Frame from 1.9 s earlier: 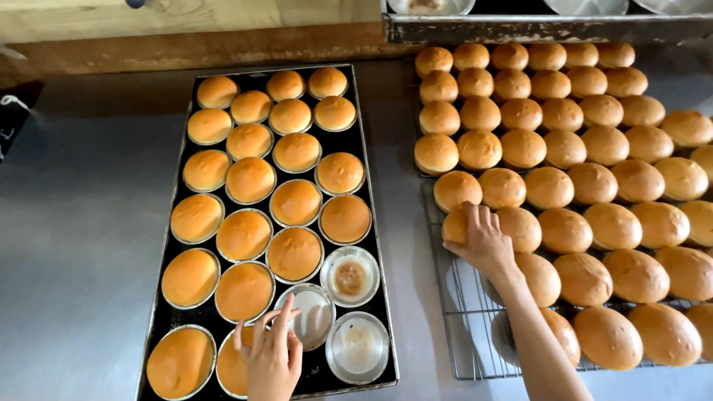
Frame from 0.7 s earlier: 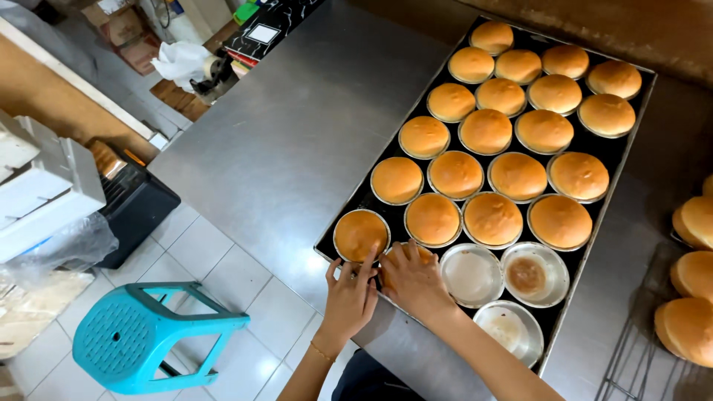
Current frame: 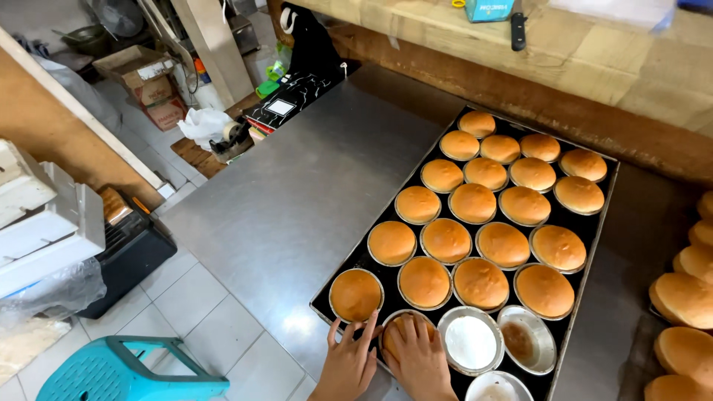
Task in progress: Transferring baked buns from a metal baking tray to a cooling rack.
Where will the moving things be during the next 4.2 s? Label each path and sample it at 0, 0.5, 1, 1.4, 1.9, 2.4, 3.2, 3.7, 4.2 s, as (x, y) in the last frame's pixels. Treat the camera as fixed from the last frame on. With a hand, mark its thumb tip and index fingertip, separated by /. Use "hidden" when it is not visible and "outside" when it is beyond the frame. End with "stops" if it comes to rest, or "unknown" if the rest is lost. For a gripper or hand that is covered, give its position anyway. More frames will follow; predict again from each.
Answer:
golden baked bun: (405, 336) (413, 340) (480, 353) outside outside outside outside stops
left hand: (374, 352)/(373, 314) (376, 357)/(386, 326) (374, 345)/(379, 318) outside outside outside outside (404, 347)/(412, 326) (323, 303)/(313, 264)
right hand: (386, 349)/(397, 325) (389, 352)/(403, 323) (522, 357)/(495, 330) outside outside outside outside/(629, 386) (480, 342)/(481, 322) (341, 327)/(331, 277)

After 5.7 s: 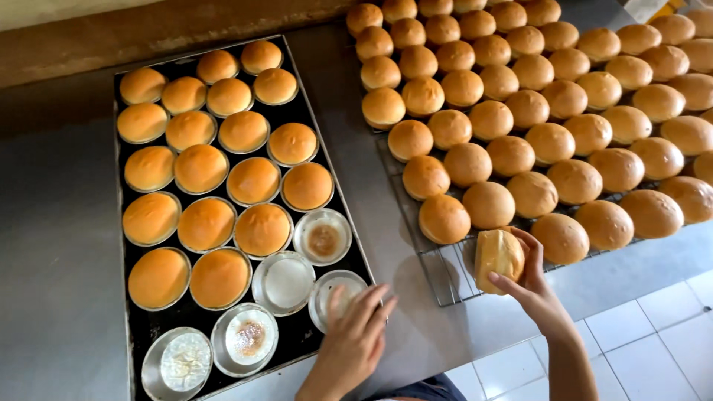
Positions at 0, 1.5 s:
golden baked bun: (498, 261) (481, 267)
left hand: (381, 332)/(394, 296) (435, 300)/(443, 278)
right hand: (493, 276)/(513, 230) (556, 288)/(545, 288)

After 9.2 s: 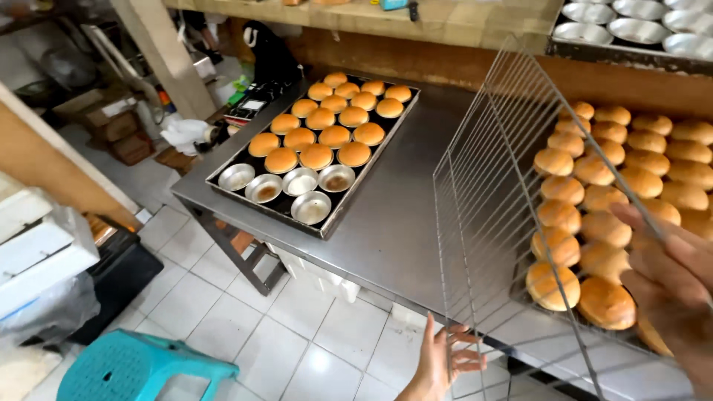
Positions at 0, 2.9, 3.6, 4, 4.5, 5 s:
golden baked bun: (316, 156) (316, 156) (316, 162) (313, 157) (397, 137) (426, 133)
wire cooling rack: (535, 234) (442, 183) stops
left hand: (426, 317)/(466, 330) (308, 183)/(303, 186) (282, 154)/(286, 126) (281, 156)/(291, 127) (283, 155)/(287, 130) (268, 195)/(266, 176)
right hand: (639, 230)/(589, 203) (393, 206)/(384, 181) (304, 169)/(310, 155) (299, 160)/(303, 145) (392, 121)/(396, 117) (412, 133)/(424, 113)

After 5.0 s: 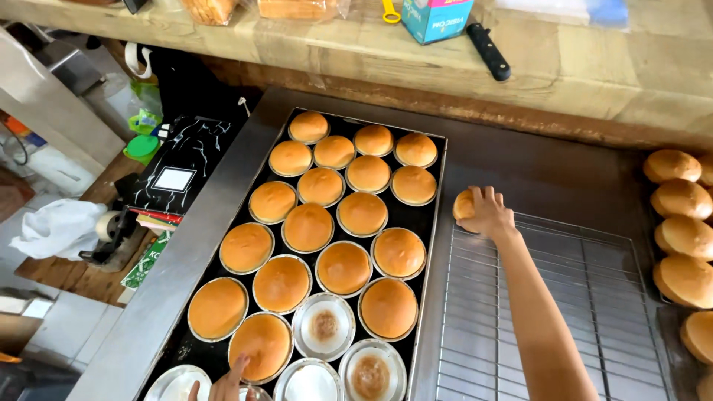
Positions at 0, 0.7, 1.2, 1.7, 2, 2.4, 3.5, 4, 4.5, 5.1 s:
golden baked bun: (469, 208) (482, 215) stops
golden baked bun: (260, 345) (260, 345) (264, 345) (259, 354) (262, 352) (460, 261) (529, 230) stops
golden baked bun: (217, 309) (217, 309) (217, 309) (217, 309) (217, 309) (217, 309) (217, 309) (229, 317) (216, 323) (246, 315)
left hand: (254, 390)/(244, 359) (225, 392)/(189, 359) outside/(198, 360) outside/(210, 354) outside/(210, 353) (226, 399)/(229, 355) (182, 372)/(183, 345) (173, 372)/(154, 321) (166, 360)/(159, 311) (221, 371)/(220, 312)
right hand: (461, 225)/(472, 188) (283, 354)/(268, 317) (251, 386)/(235, 342) (245, 382)/(241, 349) (251, 379)/(246, 343) (497, 259)/(462, 246) (336, 293)/(328, 256) (223, 336)/(211, 304) (217, 342)/(209, 320) (297, 309)/(275, 289)

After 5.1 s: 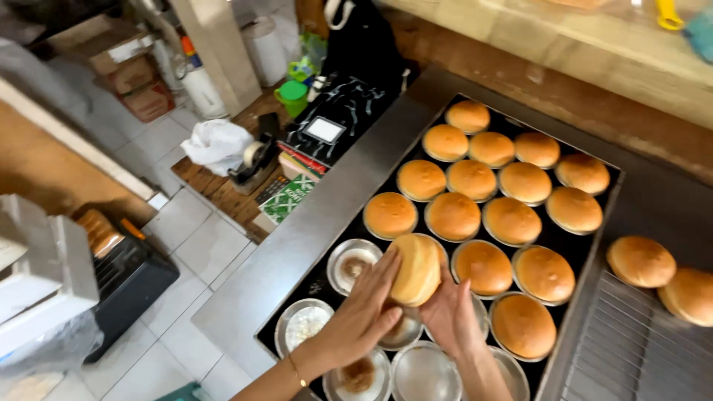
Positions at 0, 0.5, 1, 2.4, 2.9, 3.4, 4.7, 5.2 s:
golden baked bun: (414, 268) outside outside outside stops
golden baked bun: (522, 325) (522, 325) (522, 325) (594, 343) outside outside outside outside
golden baked bun: (545, 274) (545, 274) (545, 274) (545, 274) (545, 274) (545, 274) (538, 271) (671, 294)
left hand: (398, 309)/(398, 257) (545, 372)/(560, 325) (517, 339)/(534, 316) unknown
right hand: (462, 281)/(429, 254) outside outside (630, 352)/(624, 327) outside outside (523, 284)/(534, 261) outside/(707, 297)

